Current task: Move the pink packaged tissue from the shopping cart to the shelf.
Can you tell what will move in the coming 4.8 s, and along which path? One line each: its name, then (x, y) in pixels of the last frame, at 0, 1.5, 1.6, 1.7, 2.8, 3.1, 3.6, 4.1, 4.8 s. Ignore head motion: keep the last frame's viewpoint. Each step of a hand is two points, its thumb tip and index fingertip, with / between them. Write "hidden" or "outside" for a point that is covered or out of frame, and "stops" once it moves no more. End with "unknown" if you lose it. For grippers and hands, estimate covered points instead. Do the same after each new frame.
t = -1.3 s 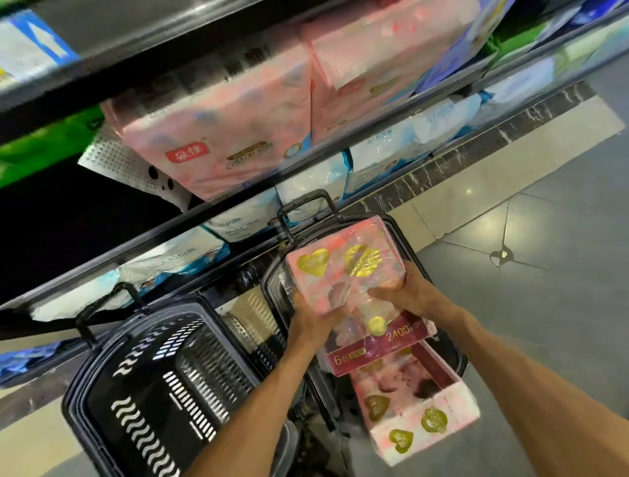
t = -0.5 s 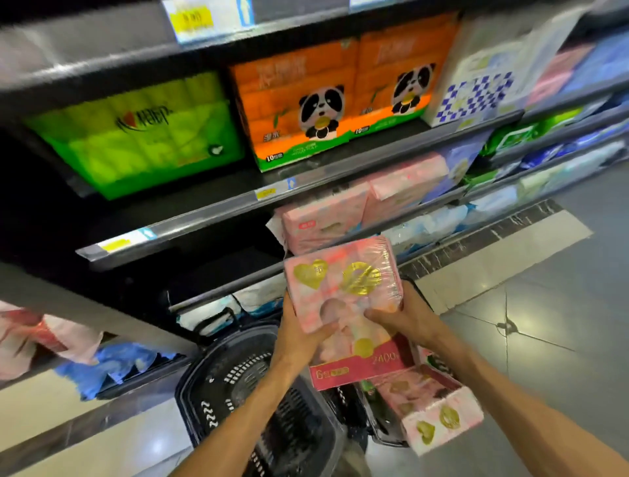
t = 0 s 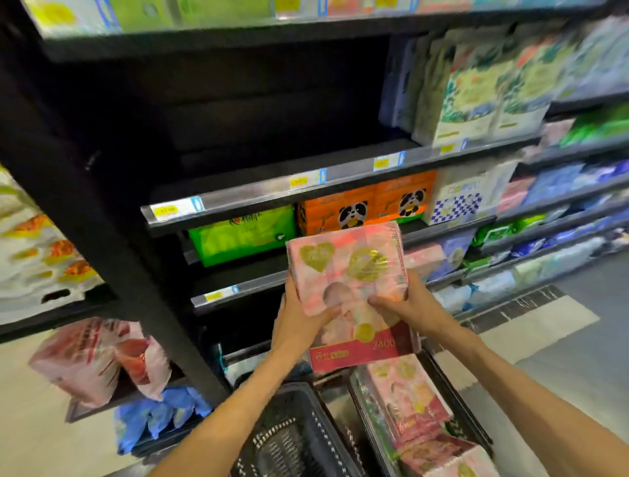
pink tissue pack: (352, 295) (358, 123) (358, 120) (359, 119) (350, 95) (353, 101) (349, 114) stops
left hand: (350, 306)/(302, 260) (359, 126)/(331, 118) (359, 125)/(337, 126) (360, 124)/(342, 135) (347, 112)/(323, 93) (348, 117)/(329, 85) (399, 157)/(393, 134) (425, 312)/(421, 287) (409, 411)/(393, 391)
right hand: (370, 299)/(375, 277) (384, 118)/(398, 98) (381, 119)/(402, 101) (376, 129)/(403, 103) (362, 118)/(388, 92) (370, 123)/(386, 101) (411, 167)/(426, 131) (454, 327)/(474, 296) (437, 418)/(453, 394)

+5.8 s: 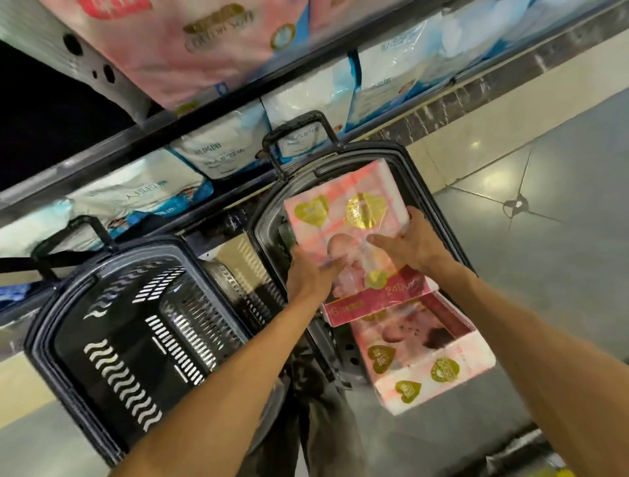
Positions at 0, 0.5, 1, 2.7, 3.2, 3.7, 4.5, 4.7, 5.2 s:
pink tissue pack: (356, 242) outside hidden hidden hidden hidden hidden hidden hidden
left hand: (346, 257)/(308, 251) (288, 347)/(228, 274) unknown
right hand: (362, 237)/(403, 211) (341, 304)/(377, 242) unknown

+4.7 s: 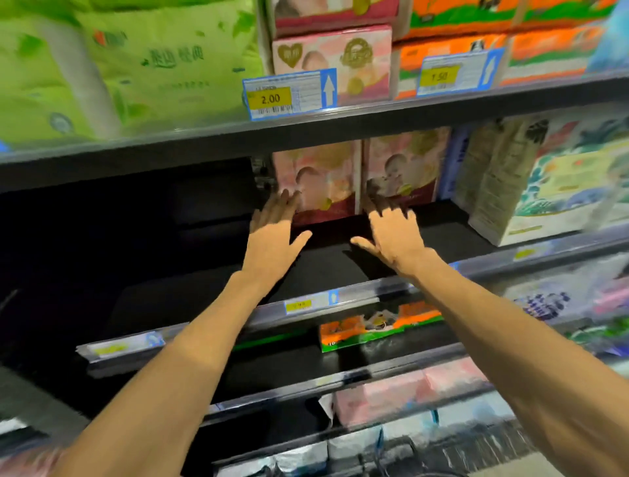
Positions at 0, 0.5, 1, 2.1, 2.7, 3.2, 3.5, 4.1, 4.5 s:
pink tissue pack: outside outside outside outside outside outside outside outside (355, 257)
left hand: (308, 231)/(293, 200) (406, 412)/(397, 356) outside outside outside outside outside outside/(214, 381) (321, 305)/(245, 247)
right hand: (354, 237)/(375, 215) (444, 430)/(468, 360) outside outside outside outside outside outside/(405, 459) (389, 297)/(426, 236)

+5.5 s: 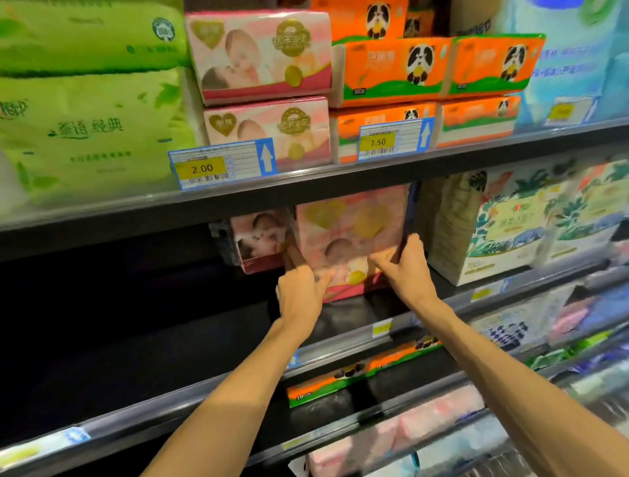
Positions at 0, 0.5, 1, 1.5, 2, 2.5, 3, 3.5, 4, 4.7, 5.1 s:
pink tissue pack: (352, 242) (366, 231) (377, 222) (386, 222) stops

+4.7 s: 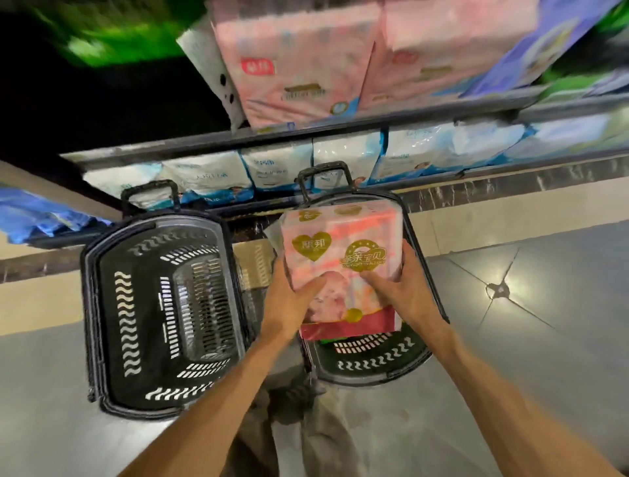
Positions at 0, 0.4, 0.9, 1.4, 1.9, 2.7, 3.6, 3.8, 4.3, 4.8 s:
pink tissue pack: (343, 268) (262, 243) hidden hidden hidden hidden hidden hidden hidden hidden
left hand: (327, 279)/(305, 244) (209, 265)/(164, 190) unknown
right hand: (362, 274)/(382, 241) (302, 243)/(352, 181) unknown

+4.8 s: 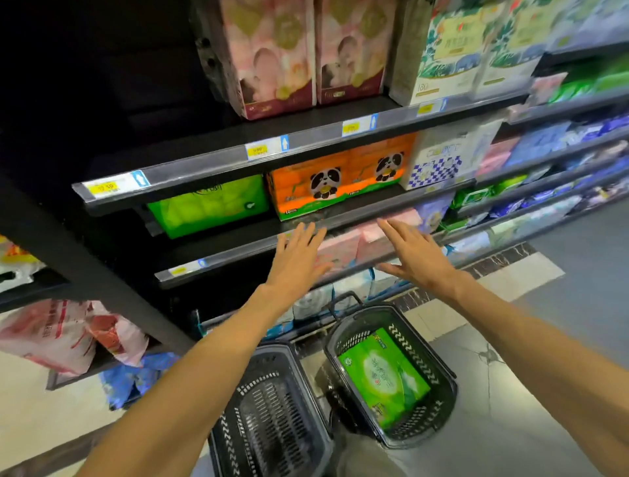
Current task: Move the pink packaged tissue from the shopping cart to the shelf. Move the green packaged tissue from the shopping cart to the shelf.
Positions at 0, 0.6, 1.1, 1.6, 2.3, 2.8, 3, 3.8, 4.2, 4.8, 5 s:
green tissue pack: (383, 376) (383, 376) (383, 376) (383, 376) (378, 369) (385, 360) (385, 354) (374, 321) (308, 320) (176, 184) (146, 104)
left hand: (331, 261)/(322, 226) (391, 330)/(375, 302) (408, 365)/(391, 368) (400, 390)/(397, 403) (391, 387)/(393, 402) (394, 379)/(389, 396) (397, 375)/(390, 391) (360, 357)/(339, 354) (275, 354)/(245, 347) (115, 224)/(40, 202) (80, 146)/outside
right hand: (377, 266)/(382, 220) (426, 343)/(423, 302) (418, 350)/(408, 324) (379, 355)/(369, 336) (366, 358)/(354, 342) (365, 344)/(359, 328) (369, 334)/(363, 320) (391, 296)/(386, 278) (345, 298)/(341, 271) (249, 183)/(263, 127) (227, 120)/(251, 57)

